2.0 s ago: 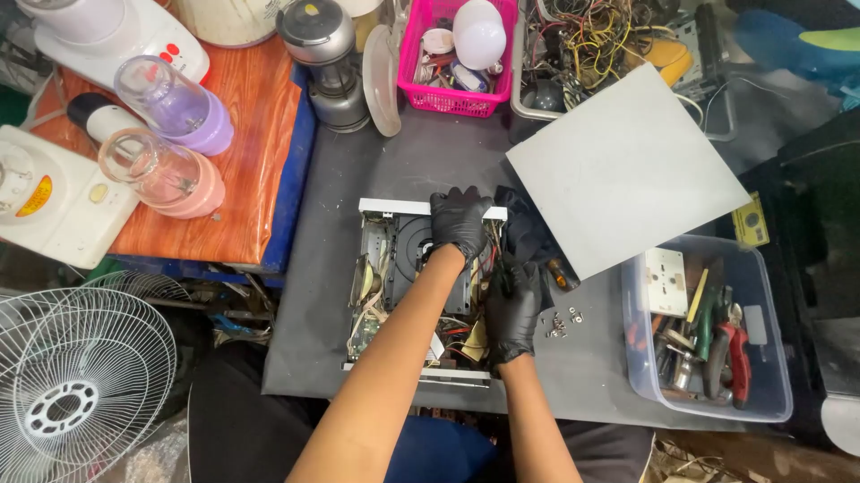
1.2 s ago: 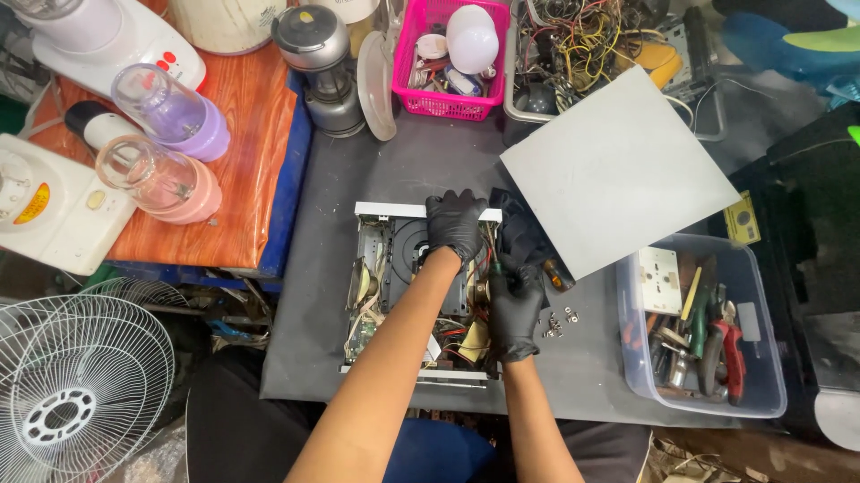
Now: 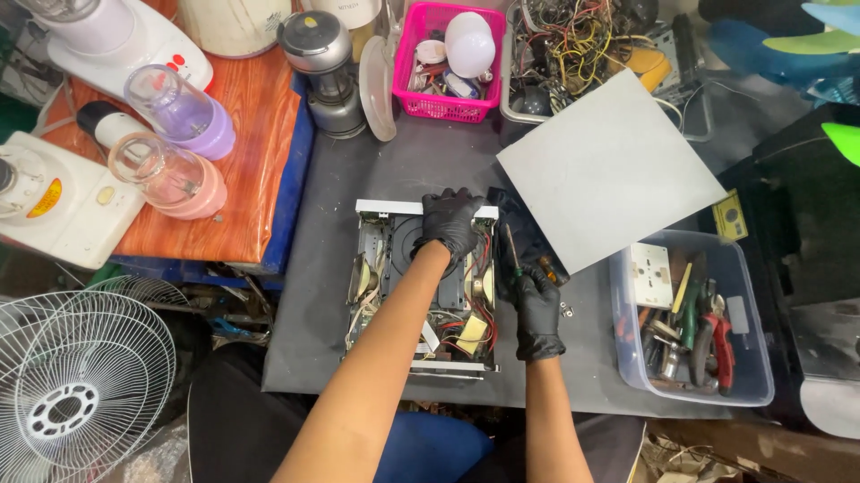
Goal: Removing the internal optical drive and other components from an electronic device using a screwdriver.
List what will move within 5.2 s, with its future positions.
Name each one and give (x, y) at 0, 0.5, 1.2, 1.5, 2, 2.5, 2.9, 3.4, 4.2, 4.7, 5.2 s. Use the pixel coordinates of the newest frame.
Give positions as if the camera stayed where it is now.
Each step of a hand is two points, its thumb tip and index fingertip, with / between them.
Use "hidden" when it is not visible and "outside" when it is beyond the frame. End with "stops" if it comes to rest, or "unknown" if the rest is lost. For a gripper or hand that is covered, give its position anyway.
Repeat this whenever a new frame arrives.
green-handled screwdriver: (516, 266) (495, 277) (509, 268) (503, 270) (496, 272) (490, 270) stops
left hand: (475, 231)/(483, 203) (469, 241)/(476, 208) (467, 248)/(475, 214) (478, 242)/(479, 215) stops
right hand: (517, 277)/(512, 265) (470, 273)/(482, 278) (501, 284)/(504, 261) (499, 281)/(498, 267) (492, 277)/(491, 253) (481, 277)/(482, 250) (489, 275)/(492, 260) (485, 276)/(496, 266) (482, 287)/(489, 261) (487, 286)/(481, 255) (485, 291)/(494, 263)

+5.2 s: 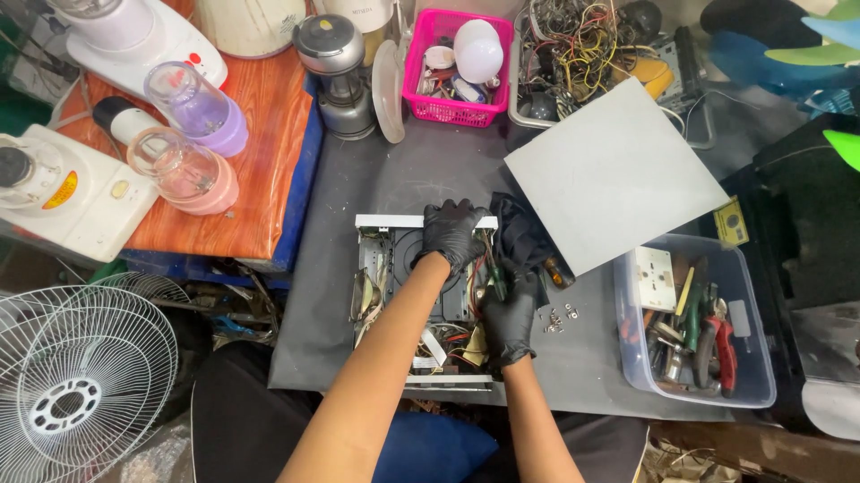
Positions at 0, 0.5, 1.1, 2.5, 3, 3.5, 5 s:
right hand: (490, 290)/(499, 262) (486, 276)/(492, 263) (484, 266)/(486, 258) (485, 268)/(484, 264) (482, 268)/(484, 261) (499, 268)/(496, 262) (495, 269)/(498, 259)

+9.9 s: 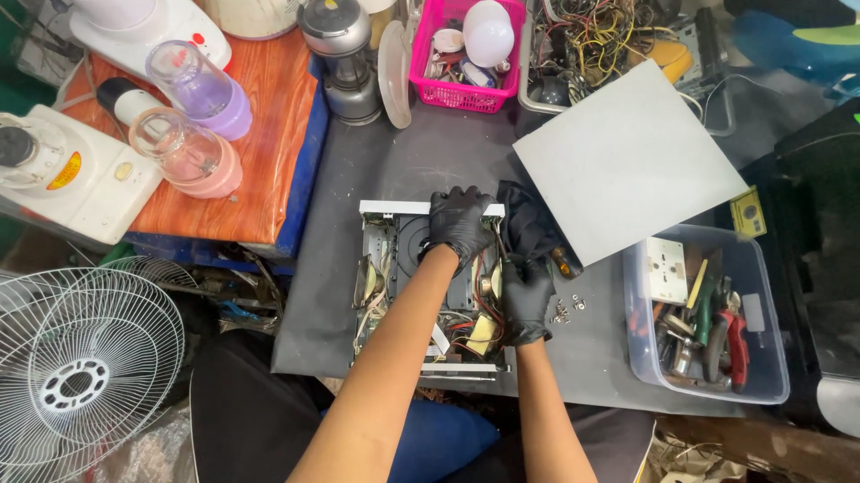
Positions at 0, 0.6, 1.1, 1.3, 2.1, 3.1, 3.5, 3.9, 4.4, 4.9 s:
open DVD player chassis: (430, 288) (426, 286) (429, 286) (430, 291) (430, 284) (438, 263) (426, 267) (430, 266) (428, 260) (436, 253)
green-handled screwdriver: (507, 260) (524, 260) (507, 271) (504, 278) (510, 276) (514, 251) (516, 275) (519, 293) (516, 284) (523, 291)
small rectangular speaker: (364, 280) (364, 280) (364, 280) (364, 280) (364, 278) (378, 244) (369, 250) (367, 248) (367, 248) (383, 234)
left hand: (487, 233)/(491, 206) (484, 202)/(484, 177) (400, 285)/(365, 236) (399, 304)/(366, 264) (381, 306)/(355, 263) (393, 266)/(371, 225) (388, 305)/(353, 256) (402, 347)/(346, 269) (392, 322)/(339, 261) (401, 253)/(378, 219)
right hand: (510, 260)/(510, 258) (526, 263)/(521, 263) (485, 271)/(497, 276) (479, 270)/(491, 278) (493, 268)/(495, 275) (502, 257)/(505, 260) (493, 281)/(503, 274) (514, 288)/(513, 293) (511, 277)/(510, 284) (513, 285)/(517, 284)

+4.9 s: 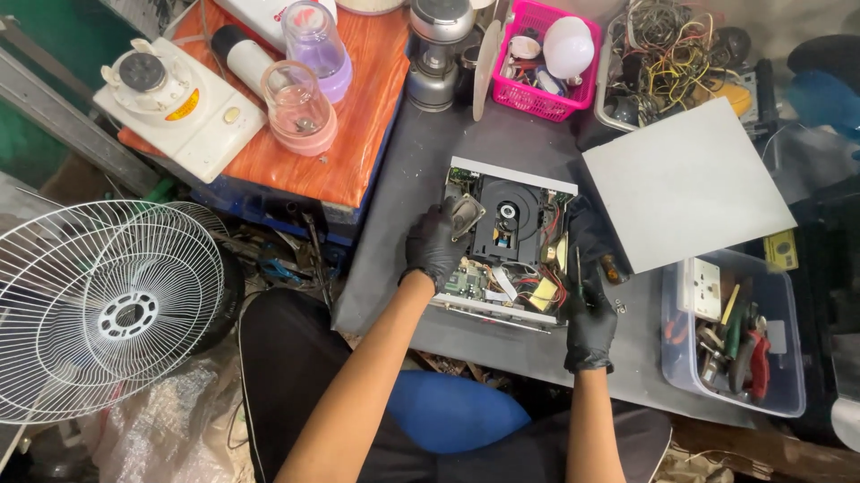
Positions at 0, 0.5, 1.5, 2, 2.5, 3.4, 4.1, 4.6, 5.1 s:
small rectangular speaker: (464, 216) (458, 213) (461, 208) (453, 211) (437, 225) (450, 232) (447, 228) stops
left hand: (471, 237)/(454, 202) (468, 229)/(448, 212) (479, 217)/(469, 207) (454, 194)/(455, 199) (431, 207)/(435, 204) (450, 219)/(455, 215) (435, 263)/(426, 233) (430, 264)/(436, 245) (428, 265)/(436, 245)
right hand: (571, 281)/(572, 281) (558, 289)/(567, 282) (463, 238)/(477, 208) (464, 238)/(472, 213) (451, 241)/(465, 210) (436, 266)/(463, 200) (445, 258)/(460, 194) (431, 258)/(445, 195) (433, 258)/(444, 194)

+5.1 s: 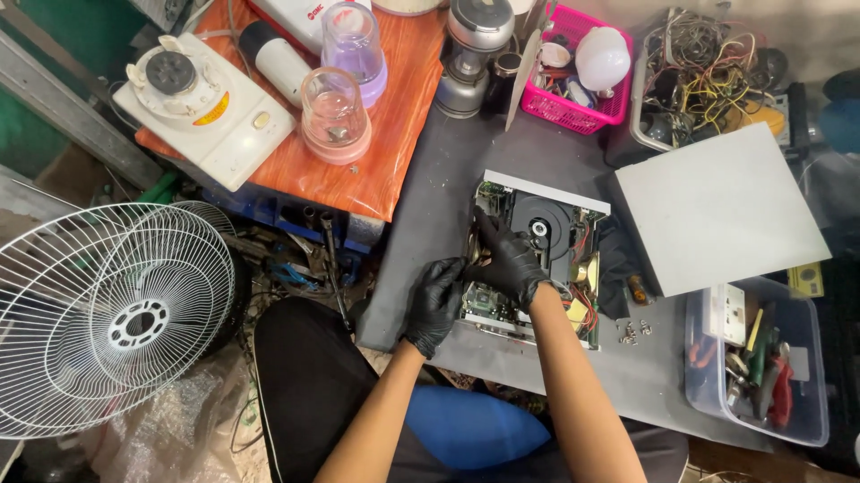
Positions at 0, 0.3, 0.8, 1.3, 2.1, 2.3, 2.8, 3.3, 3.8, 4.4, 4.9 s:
left hand: (458, 283)/(467, 263) (458, 282)/(466, 263) (458, 282)/(467, 262) (461, 281)/(469, 261) (457, 285)/(462, 254) (459, 284)/(463, 255) (461, 286)/(449, 251) (497, 305)/(513, 262) (523, 281)/(523, 258) (464, 288)/(467, 270) (465, 289)/(461, 291)
right hand: (461, 274)/(474, 208) (461, 275)/(472, 211) (458, 270)/(475, 209) (462, 252)/(473, 207) (487, 235)/(482, 211) (523, 236)/(507, 227) (549, 276)/(550, 254) (583, 301)/(597, 277) (584, 305)/(587, 295) (611, 288)/(610, 280) (491, 287)/(496, 278)

